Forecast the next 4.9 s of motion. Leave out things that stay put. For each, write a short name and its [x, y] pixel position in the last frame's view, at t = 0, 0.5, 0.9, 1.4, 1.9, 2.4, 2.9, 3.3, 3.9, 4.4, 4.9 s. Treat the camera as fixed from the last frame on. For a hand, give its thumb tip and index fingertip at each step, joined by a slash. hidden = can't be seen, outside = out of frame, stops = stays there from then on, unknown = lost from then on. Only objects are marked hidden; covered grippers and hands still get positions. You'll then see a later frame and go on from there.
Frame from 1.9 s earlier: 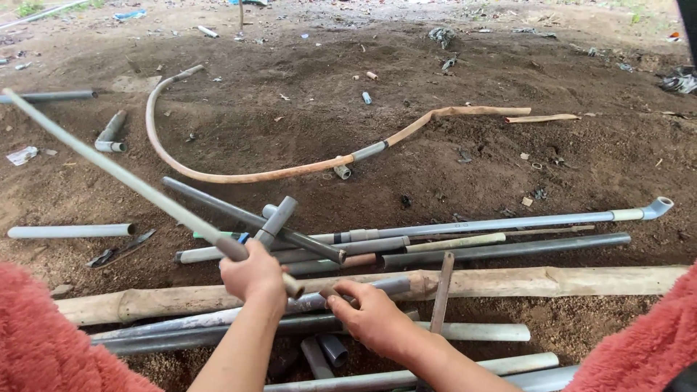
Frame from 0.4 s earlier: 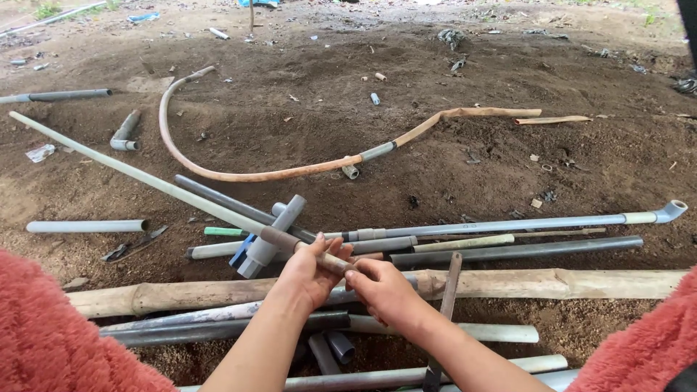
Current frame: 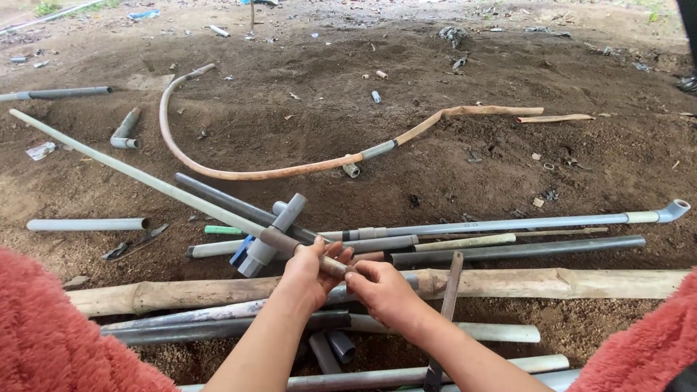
long pale green pipe with brown coupling: [183, 196] [178, 197] [179, 198] [177, 199] [177, 193] [177, 194] [175, 199] [174, 200] [155, 210] [154, 207] [158, 211]
green pipe with brown tip: hidden [350, 275] [350, 277] [345, 283] [351, 276] [356, 281] [348, 289] [345, 287] [350, 306] [495, 337] hidden
left hand: [320, 240]/[326, 245] [318, 248]/[323, 251] [324, 252]/[324, 255] [319, 261]/[324, 259] [320, 246]/[322, 246] [319, 246]/[324, 248] [316, 258]/[322, 258] [316, 258]/[323, 257] [280, 270]/[279, 278] [289, 276]/[294, 275] [246, 276]/[289, 265]
right hand: [347, 276]/[355, 292] [350, 282]/[359, 296] [346, 287]/[351, 299] [341, 291]/[348, 303] [339, 279]/[341, 286] [344, 286]/[333, 281] [333, 290]/[329, 292] [334, 291]/[329, 290] [342, 317]/[354, 323] [386, 310]/[367, 308] [345, 306]/[357, 320]

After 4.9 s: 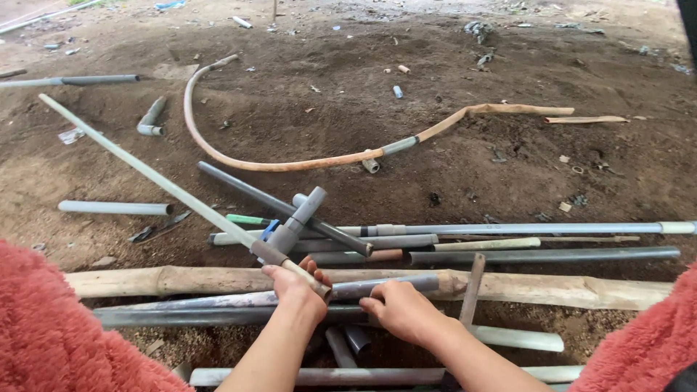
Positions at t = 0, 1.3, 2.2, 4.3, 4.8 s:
long dark gray pipe: [223, 316] [223, 316] [223, 316] [326, 346] [374, 306]
left hand: [265, 266]/[308, 258] [344, 345]/[330, 345] [338, 341]/[332, 344] unknown
right hand: [363, 303]/[374, 317] [379, 315]/[375, 324] [394, 310]/[390, 320] [303, 324]/[327, 331] [348, 320]/[365, 313]

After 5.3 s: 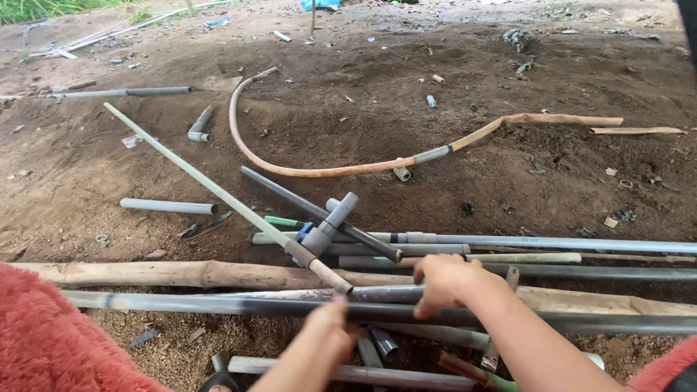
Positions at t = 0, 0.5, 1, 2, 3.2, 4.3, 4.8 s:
long dark gray pipe: [490, 319] [531, 348] [551, 341] [604, 224] [594, 201] [570, 204] [572, 209]
gray pipe with black tape band: [125, 302] [179, 321] [206, 316] [282, 343] [249, 354] [257, 340] [264, 342]
black rubber strip: [245, 319] [329, 334] [355, 326] [449, 279] [430, 274] [413, 270] [423, 273]
left hand: [347, 302]/[349, 315] [306, 321]/[305, 299] [346, 337]/[330, 326] [443, 307]/[413, 291] [408, 306]/[393, 312] [398, 295]/[382, 294] [402, 301]/[389, 294]
right hand: [419, 318]/[420, 287] [414, 281]/[422, 295] [413, 345]/[463, 382] [488, 240]/[477, 253] [460, 221]/[468, 246] [414, 265]/[412, 281] [427, 280]/[416, 287]

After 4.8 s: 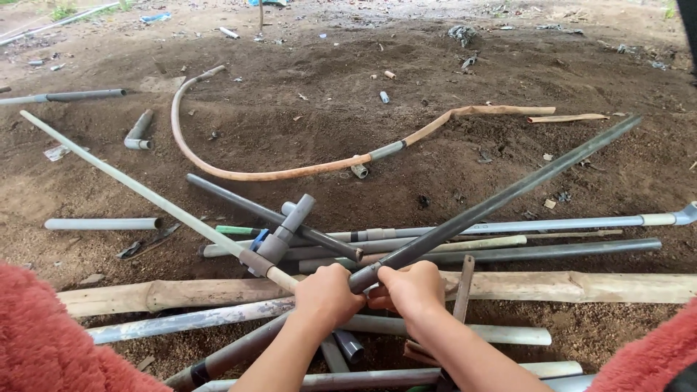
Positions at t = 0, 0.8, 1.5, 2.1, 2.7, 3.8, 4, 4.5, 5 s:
long dark gray pipe: [506, 196] [502, 190] [504, 191] [512, 190] [520, 198] [518, 200] [525, 207] [507, 216] [516, 212]
gray pipe with black tape band: [212, 365] [204, 361] [209, 364] [215, 359] [212, 368] [206, 377] [206, 379] [205, 384] [296, 343]
black rubber strip: [377, 270] [369, 263] [379, 266] [385, 263] [391, 266] [379, 275] [367, 276] [360, 273] [381, 287]
left hand: [360, 300]/[347, 294] [356, 293]/[343, 293] [360, 295]/[351, 289] [369, 293]/[357, 274] [387, 272]/[367, 281] [359, 268]/[355, 244] [346, 263]/[341, 245] [348, 254]/[344, 246] [385, 293]/[360, 306]
right hand: [382, 277]/[371, 285] [378, 269]/[366, 281] [380, 274]/[374, 288] [391, 267]/[391, 275] [402, 254]/[399, 262] [397, 264]/[397, 267] [383, 250]/[385, 267] [379, 278]/[371, 274] [383, 264]/[390, 272]

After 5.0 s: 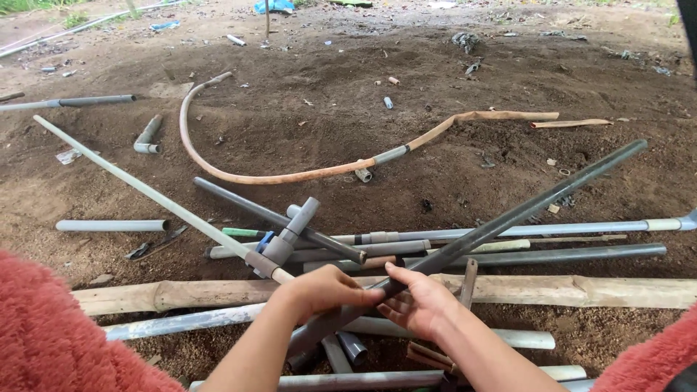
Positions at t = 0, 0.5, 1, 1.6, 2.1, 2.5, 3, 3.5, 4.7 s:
long dark gray pipe: [516, 215] [510, 215] [505, 207] [500, 202] [505, 207] [499, 233] [495, 230] [505, 214] [519, 224]
gray pipe with black tape band: [300, 343] [217, 381] [222, 374] [218, 368] [224, 374] [296, 362] [310, 347] [252, 374] [230, 365]
black rubber strip: [383, 287] [371, 288] [360, 262] [346, 280] [344, 266] hidden hidden hidden hidden
left hand: [387, 294]/[363, 307] [376, 281]/[364, 304] [368, 269]/[363, 297] [348, 254]/[345, 277] [314, 244]/[334, 257] [307, 212]/[313, 235] [388, 261]/[382, 266] [393, 283]/[368, 301] [356, 253]/[355, 290]
right hand: [386, 267]/[392, 275] [385, 266]/[389, 272] [384, 262]/[382, 266] [382, 254]/[373, 263] [388, 270]/[386, 263] [401, 276]/[394, 280] [395, 284]/[387, 278] [400, 263]/[392, 269] [451, 220]/[444, 226]

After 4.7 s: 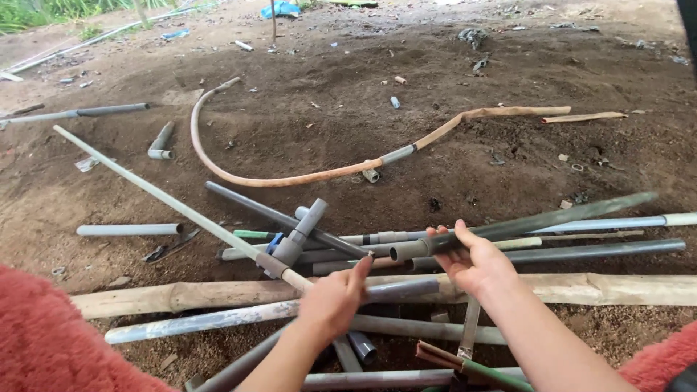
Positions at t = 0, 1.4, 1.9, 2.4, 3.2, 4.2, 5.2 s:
long dark gray pipe: [528, 223] [466, 207] [453, 204] [452, 193] [455, 203] [340, 210] [314, 222]
gray pipe with black tape band: [242, 368] [371, 368] [369, 370] [367, 365] [349, 368] stops
left hand: [363, 256]/[363, 292] [443, 307]/[426, 317] [441, 300]/[429, 303] [426, 257]/[418, 274] [425, 309]/[424, 300] [360, 230]/[369, 249] [334, 233]/[342, 247]
right hand: [458, 220]/[451, 227] [435, 251]/[435, 253] [428, 254]/[416, 262] [437, 240]/[417, 245] [443, 240]/[421, 255] [368, 257]/[366, 272] [336, 272]/[348, 300]

